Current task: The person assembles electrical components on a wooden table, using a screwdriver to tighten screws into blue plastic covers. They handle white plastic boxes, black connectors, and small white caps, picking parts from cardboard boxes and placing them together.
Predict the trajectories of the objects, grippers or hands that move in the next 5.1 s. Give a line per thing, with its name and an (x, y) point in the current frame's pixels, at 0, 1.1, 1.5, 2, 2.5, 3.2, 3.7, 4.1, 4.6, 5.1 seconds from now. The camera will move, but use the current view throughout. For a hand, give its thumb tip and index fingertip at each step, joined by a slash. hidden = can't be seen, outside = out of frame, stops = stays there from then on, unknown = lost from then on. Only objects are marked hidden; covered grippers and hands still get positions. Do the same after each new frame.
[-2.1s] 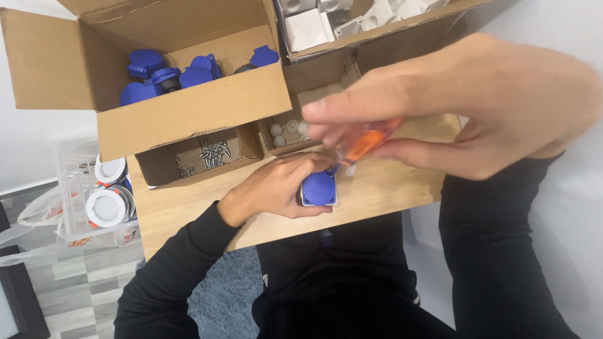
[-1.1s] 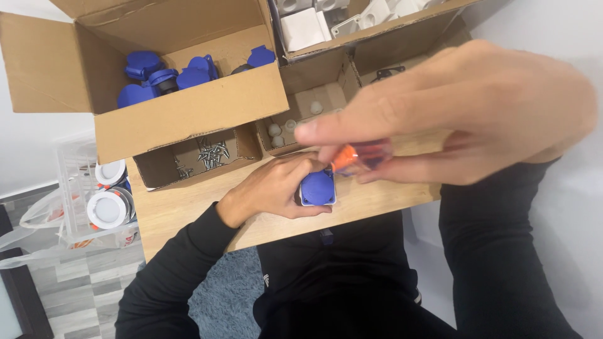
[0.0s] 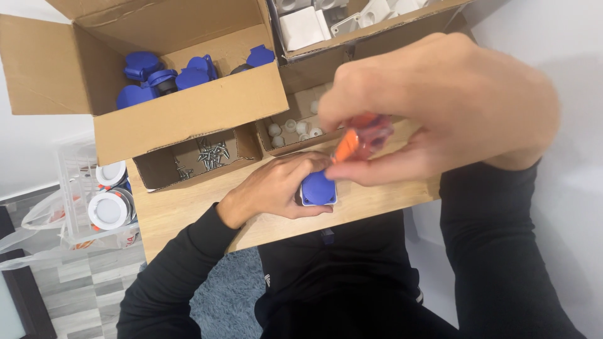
orange-handled screwdriver: (351, 146) (344, 146) (383, 146) (211, 160) (195, 153) (203, 144) (212, 130) (321, 65) outside outside
white socket box with blue cover: (318, 189) (319, 187) (319, 187) (322, 191) (334, 185) (319, 189) (315, 194) stops
small metal screw: hidden hidden hidden hidden hidden hidden (121, 171) (160, 154) (206, 76) (200, 72)
left hand: (329, 213)/(326, 166) (330, 210)/(328, 163) (329, 210)/(324, 169) (330, 209)/(333, 165) (339, 202)/(348, 164) (330, 210)/(335, 167) (330, 216)/(329, 172) (319, 264)/(295, 232) (213, 124)/(148, 67) (196, 84)/(168, 69)
right hand: (341, 158)/(343, 133) (329, 177)/(368, 133) (400, 150)/(383, 108) (244, 176)/(212, 155) (207, 163)/(205, 148) (217, 153)/(222, 132) (244, 124)/(250, 89) (378, 23)/outside outside outside

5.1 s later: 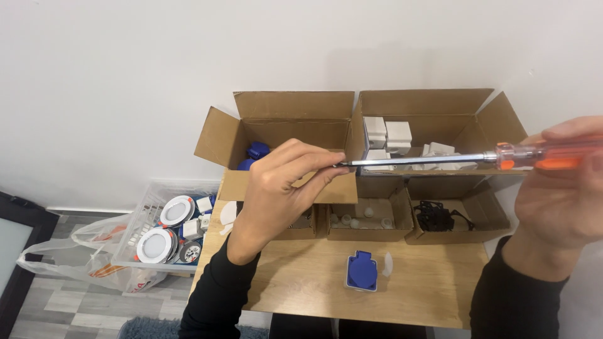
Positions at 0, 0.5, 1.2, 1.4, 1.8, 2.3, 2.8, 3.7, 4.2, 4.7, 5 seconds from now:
orange-handled screwdriver: (504, 157) (488, 176) (461, 234) (446, 250) (437, 255) (412, 236) (416, 231) (419, 238) (429, 237) stops
small metal screw: (336, 165) (338, 172) (376, 260) (389, 267) (387, 266) (383, 254) (387, 253) (399, 255) hidden hidden hidden
left hand: (345, 169)/(341, 159) (341, 174)/(337, 170) (347, 270)/(389, 252) (336, 269)/(368, 270) (340, 264)/(352, 271) (355, 287)/(352, 272) (347, 271)/(351, 274) (353, 280)/(354, 267) (355, 286)/(356, 261) (354, 288)/(357, 258) (354, 286)/(355, 269)
right hand: (594, 155)/(554, 139) (563, 184)/(529, 160) (491, 228)/(466, 204) (461, 254)/(438, 239) (452, 263)/(427, 249) (421, 247)/(406, 217) (406, 247)/(410, 215) (416, 247)/(418, 221) (416, 274)/(405, 216) (426, 257)/(428, 228) (402, 256)/(428, 227)

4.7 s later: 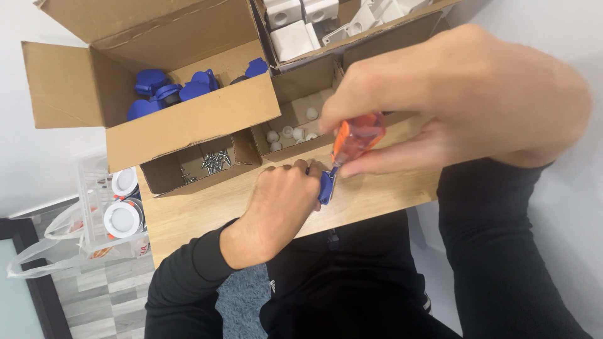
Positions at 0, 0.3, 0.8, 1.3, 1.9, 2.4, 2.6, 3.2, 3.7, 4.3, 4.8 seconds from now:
orange-handled screwdriver: (347, 147) (346, 147) (356, 162) (342, 154) (347, 159) (347, 152) (349, 151) (348, 153) (351, 155) (346, 156) (344, 171)
left hand: (313, 202)/(306, 172) (312, 199)/(307, 183) (312, 199)/(304, 177) (313, 200)/(312, 179) (312, 199)/(304, 177) (302, 188)/(306, 178) (310, 200)/(306, 173) (315, 204)/(306, 175) (312, 199)/(306, 180) (309, 197)/(309, 186) (309, 198)/(304, 196)
right hand: (349, 171)/(342, 133) (312, 185)/(341, 131) (380, 160)/(316, 148) (301, 176)/(339, 137) (356, 162)/(324, 152) (318, 207)/(333, 140) (348, 172)/(303, 150) (320, 183)/(347, 141) (379, 154)/(299, 141) (313, 195)/(340, 139) (373, 161)/(299, 157)

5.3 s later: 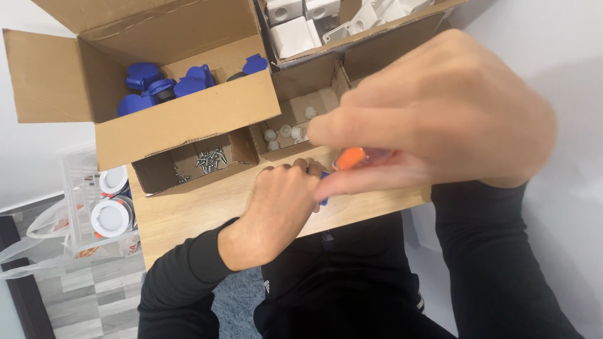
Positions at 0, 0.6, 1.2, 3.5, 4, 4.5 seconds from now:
orange-handled screwdriver: (351, 159) (356, 151) (350, 147) hidden hidden (350, 129)
left hand: (306, 199)/(305, 193) (310, 200)/(301, 177) (309, 198)/(302, 184) outside outside outside
right hand: (317, 192)/(335, 143) (417, 121)/(354, 181) (330, 175)/(343, 137) unknown

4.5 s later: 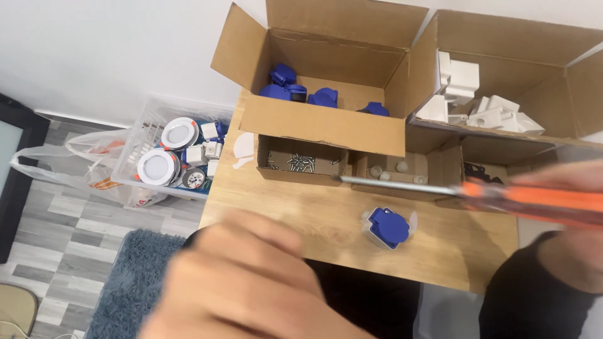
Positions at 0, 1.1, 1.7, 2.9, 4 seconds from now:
orange-handled screwdriver: (485, 195) (362, 158) (361, 156) (478, 241) outside
small metal screw: hidden hidden hidden (310, 221) (337, 310)
left hand: outside/(411, 320) outside/(286, 314) (320, 326)/(338, 295) (302, 228)/(306, 201) (341, 302)/(343, 299)
right hand: (560, 212)/(491, 172) (372, 180)/(391, 160) (372, 175)/(392, 160) (592, 290)/outside outside

